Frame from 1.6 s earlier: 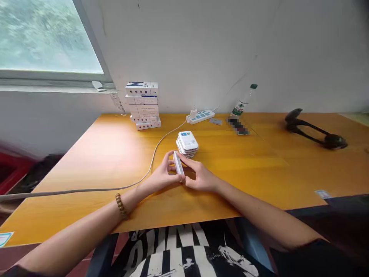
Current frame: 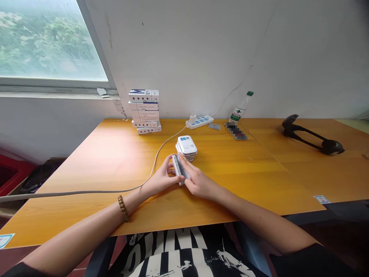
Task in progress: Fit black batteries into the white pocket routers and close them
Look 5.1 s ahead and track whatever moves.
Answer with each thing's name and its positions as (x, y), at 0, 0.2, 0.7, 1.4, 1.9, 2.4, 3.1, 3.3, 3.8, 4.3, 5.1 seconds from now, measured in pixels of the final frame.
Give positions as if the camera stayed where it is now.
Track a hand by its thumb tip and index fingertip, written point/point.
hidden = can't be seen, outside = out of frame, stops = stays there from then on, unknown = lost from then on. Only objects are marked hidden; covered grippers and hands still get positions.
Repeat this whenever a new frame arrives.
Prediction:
white pocket router: (177, 168) (177, 169) (173, 171) (178, 176) (177, 176) (178, 171) (177, 170) (178, 170) (180, 173) (175, 168) (167, 166)
white pocket router: (187, 145) (187, 145) (187, 145) (187, 145) (186, 145) (184, 138) (185, 135) stops
white pocket router: (187, 151) (187, 151) (187, 151) (187, 151) (186, 150) (184, 144) (184, 139) stops
white pocket router: (186, 153) (186, 153) (186, 153) (186, 153) (186, 153) (184, 146) (185, 143) stops
white pocket router: (186, 156) (186, 156) (186, 156) (186, 156) (186, 156) (184, 148) (185, 146) stops
white pocket router: (187, 160) (187, 160) (187, 160) (187, 160) (186, 159) (184, 151) stops
white router back cover: (182, 168) (181, 169) (191, 171) (204, 170) (202, 167) stops
black battery: hidden hidden (174, 170) (178, 175) (177, 175) (178, 170) (177, 168) (177, 169) (180, 172) (181, 162) (185, 166)
left hand: (186, 176)/(179, 158) (184, 176)/(180, 155) (179, 172)/(177, 163) (180, 176)/(178, 164) (182, 190)/(182, 161) (182, 184)/(181, 157) (179, 184)/(178, 151) (179, 186)/(179, 152) (181, 189)/(180, 152) (176, 182)/(178, 152) (170, 181)/(173, 148)
right hand: (184, 178)/(176, 155) (182, 174)/(176, 155) (195, 168)/(189, 158) (207, 162)/(204, 158) (180, 162)/(197, 137) (180, 153)/(192, 132) (176, 164)/(175, 161) (177, 162)/(177, 160) (175, 159)/(177, 161) (183, 157)/(182, 152) (203, 181)/(195, 161)

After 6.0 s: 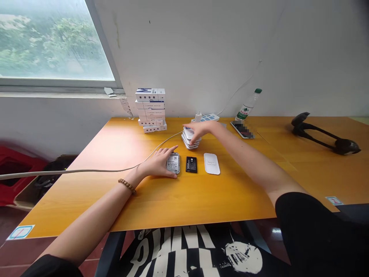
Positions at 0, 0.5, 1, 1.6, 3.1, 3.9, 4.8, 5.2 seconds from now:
white pocket router: (190, 132) (186, 144) (186, 162) (186, 162) (188, 186) (192, 194) (195, 192) (194, 181)
white router back cover: hidden (189, 143) (191, 159) (190, 161) (213, 158) (210, 164) stops
black battery: hidden hidden hidden hidden (189, 184) (192, 192) (195, 190) (195, 180)
left hand: (176, 178)/(178, 146) (178, 155)/(179, 141) (190, 175)/(183, 145) (192, 179)/(184, 148) (192, 186)/(194, 172) (191, 217)/(204, 180) (193, 216)/(202, 177) (194, 198)/(196, 166)
right hand: (191, 145)/(182, 128) (184, 161)/(180, 133) (188, 179)/(183, 150) (191, 181)/(184, 148) (214, 157)/(212, 149) (211, 167)/(207, 156) (193, 167)/(188, 162) (196, 171)/(196, 170)

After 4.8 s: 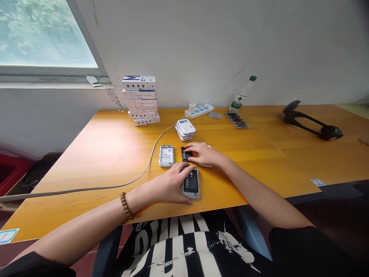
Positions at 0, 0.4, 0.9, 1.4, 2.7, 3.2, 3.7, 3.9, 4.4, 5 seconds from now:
white pocket router: (191, 183) (190, 173) (191, 171) (183, 159) (166, 155) stops
white pocket router: (186, 127) (186, 127) (186, 127) (186, 127) (186, 127) (186, 127) (184, 124) (181, 138) (182, 161) (182, 163)
white router back cover: hidden hidden hidden hidden hidden hidden hidden (183, 138) (184, 161) (184, 162)
black battery: (191, 182) (190, 171) (191, 170) (187, 158) (188, 153) stops
left hand: (189, 206)/(197, 168) (190, 189)/(191, 157) (191, 185)/(190, 155) (184, 172)/(179, 144) (165, 168)/(169, 143) (167, 167)/(170, 142) (172, 163)/(168, 132) (181, 165)/(171, 129) (187, 177)/(189, 148) (185, 177)/(189, 148)
right hand: (188, 159)/(184, 154) (191, 163)/(191, 162) (189, 161)/(187, 159) (189, 157)/(189, 149) (188, 162)/(181, 145) (189, 141)/(185, 129) (184, 138)/(177, 120) (180, 153)/(173, 125) (188, 174)/(174, 146) (186, 177)/(172, 147)

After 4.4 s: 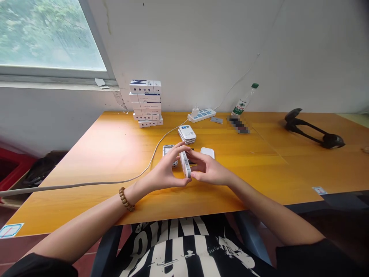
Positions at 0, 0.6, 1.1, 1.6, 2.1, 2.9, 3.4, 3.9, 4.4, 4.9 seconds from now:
white pocket router: (185, 163) (185, 165) (187, 168) (182, 161) (192, 183) (193, 188) (194, 187) (196, 187) (196, 187) (173, 153)
white router back cover: (187, 163) (187, 164) (193, 168) (197, 161) (211, 155) (214, 152) (208, 159) stops
black battery: hidden hidden hidden hidden hidden (194, 186) (194, 186) (196, 185) (198, 184) (193, 148)
left hand: (189, 179)/(192, 150) (187, 179)/(192, 151) (188, 183)/(193, 152) (187, 177)/(186, 149) (192, 202)/(198, 175) (188, 208)/(196, 184) (189, 207)/(197, 181) (195, 208)/(197, 173) (194, 209)/(197, 172) (174, 166)/(172, 141)
right hand: (190, 176)/(177, 148) (188, 179)/(176, 149) (191, 181)/(181, 150) (204, 163)/(196, 152) (212, 155)/(214, 156) (219, 154)/(221, 152) (207, 167)/(204, 147) (195, 175)/(195, 177) (198, 185)/(200, 178) (192, 142)/(190, 139)

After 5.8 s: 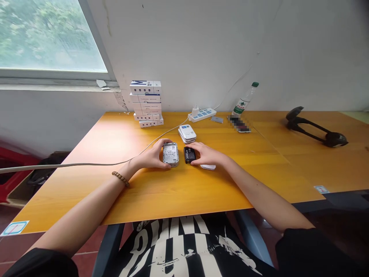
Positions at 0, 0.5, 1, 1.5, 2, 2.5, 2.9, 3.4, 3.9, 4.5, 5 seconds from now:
white pocket router: (187, 132) (186, 132) (182, 149) (185, 159) (185, 160) (184, 162) (182, 161) (191, 184) (193, 185) (195, 188) (192, 182)
white router back cover: hidden hidden (182, 148) (186, 158) (187, 159) (189, 161) (212, 149) (209, 156) (206, 157) stops
left hand: (170, 167)/(172, 143) (172, 168)/(172, 140) (186, 170)/(179, 138) (189, 175)/(189, 158) (189, 176)/(189, 160) (189, 177)/(191, 162) (187, 179)/(188, 157) (189, 204)/(193, 184) (191, 205)/(196, 174) (193, 205)/(199, 171) (191, 197)/(197, 168)
right hand: (192, 164)/(184, 148) (188, 144)/(181, 125) (182, 165)/(175, 133) (189, 172)/(181, 141) (190, 174)/(181, 142) (190, 175)/(182, 145) (212, 148)/(208, 139) (214, 154)/(211, 148) (208, 160)/(204, 161) (191, 173)/(196, 176) (194, 172)/(194, 174)

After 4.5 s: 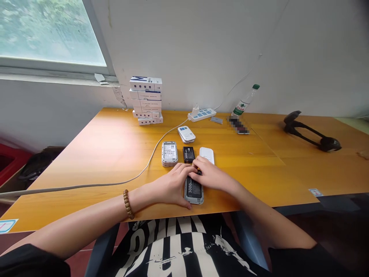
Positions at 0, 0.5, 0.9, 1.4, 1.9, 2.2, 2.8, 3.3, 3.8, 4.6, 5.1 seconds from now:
white pocket router: (194, 188) (191, 182) (193, 187) (191, 183) (168, 147) stops
white pocket router: (186, 133) (186, 133) (186, 133) (186, 133) (186, 133) (186, 133) (186, 133) (185, 131) (185, 130) (182, 160) (185, 163)
black battery: (194, 186) (191, 181) (193, 185) (194, 179) (193, 144) (190, 150) stops
left hand: (190, 205)/(198, 171) (189, 197)/(196, 168) (189, 204)/(197, 173) (188, 197)/(199, 163) (170, 160)/(166, 131) (168, 163)/(168, 136) (168, 164)/(170, 136) (169, 151)/(168, 131) (179, 159)/(180, 145) (189, 177)/(191, 155) (190, 178)/(191, 160)
right hand: (189, 172)/(195, 175) (192, 172)/(192, 173) (193, 174)/(191, 175) (193, 163)/(199, 170) (193, 136)/(194, 134) (189, 145)/(186, 143) (188, 162)/(183, 146) (188, 142)/(181, 127) (186, 139)/(178, 124) (191, 174)/(180, 144) (192, 179)/(182, 144)

